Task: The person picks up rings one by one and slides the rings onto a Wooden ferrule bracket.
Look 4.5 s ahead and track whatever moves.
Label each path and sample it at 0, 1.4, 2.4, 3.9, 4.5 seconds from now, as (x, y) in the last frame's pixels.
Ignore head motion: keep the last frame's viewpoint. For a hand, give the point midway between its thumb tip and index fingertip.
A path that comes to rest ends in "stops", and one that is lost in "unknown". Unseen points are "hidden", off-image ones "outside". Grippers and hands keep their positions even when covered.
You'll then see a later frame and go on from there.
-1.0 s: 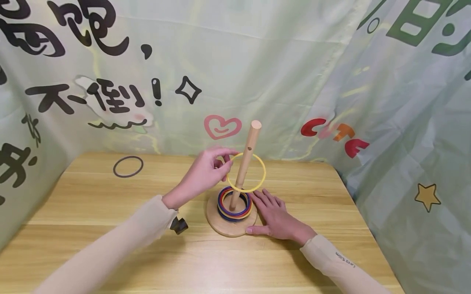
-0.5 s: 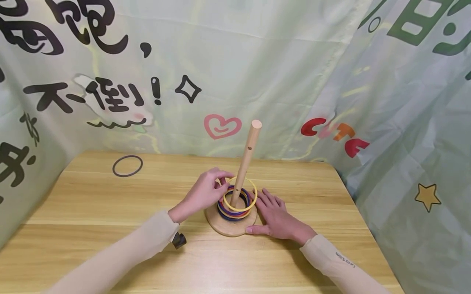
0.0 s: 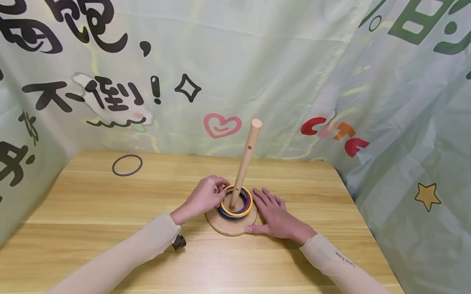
blue plastic ring: (127, 165) (127, 165) (129, 171) (199, 176) (250, 132)
left hand: (231, 190) (153, 173) (137, 183) (190, 158) (239, 117)

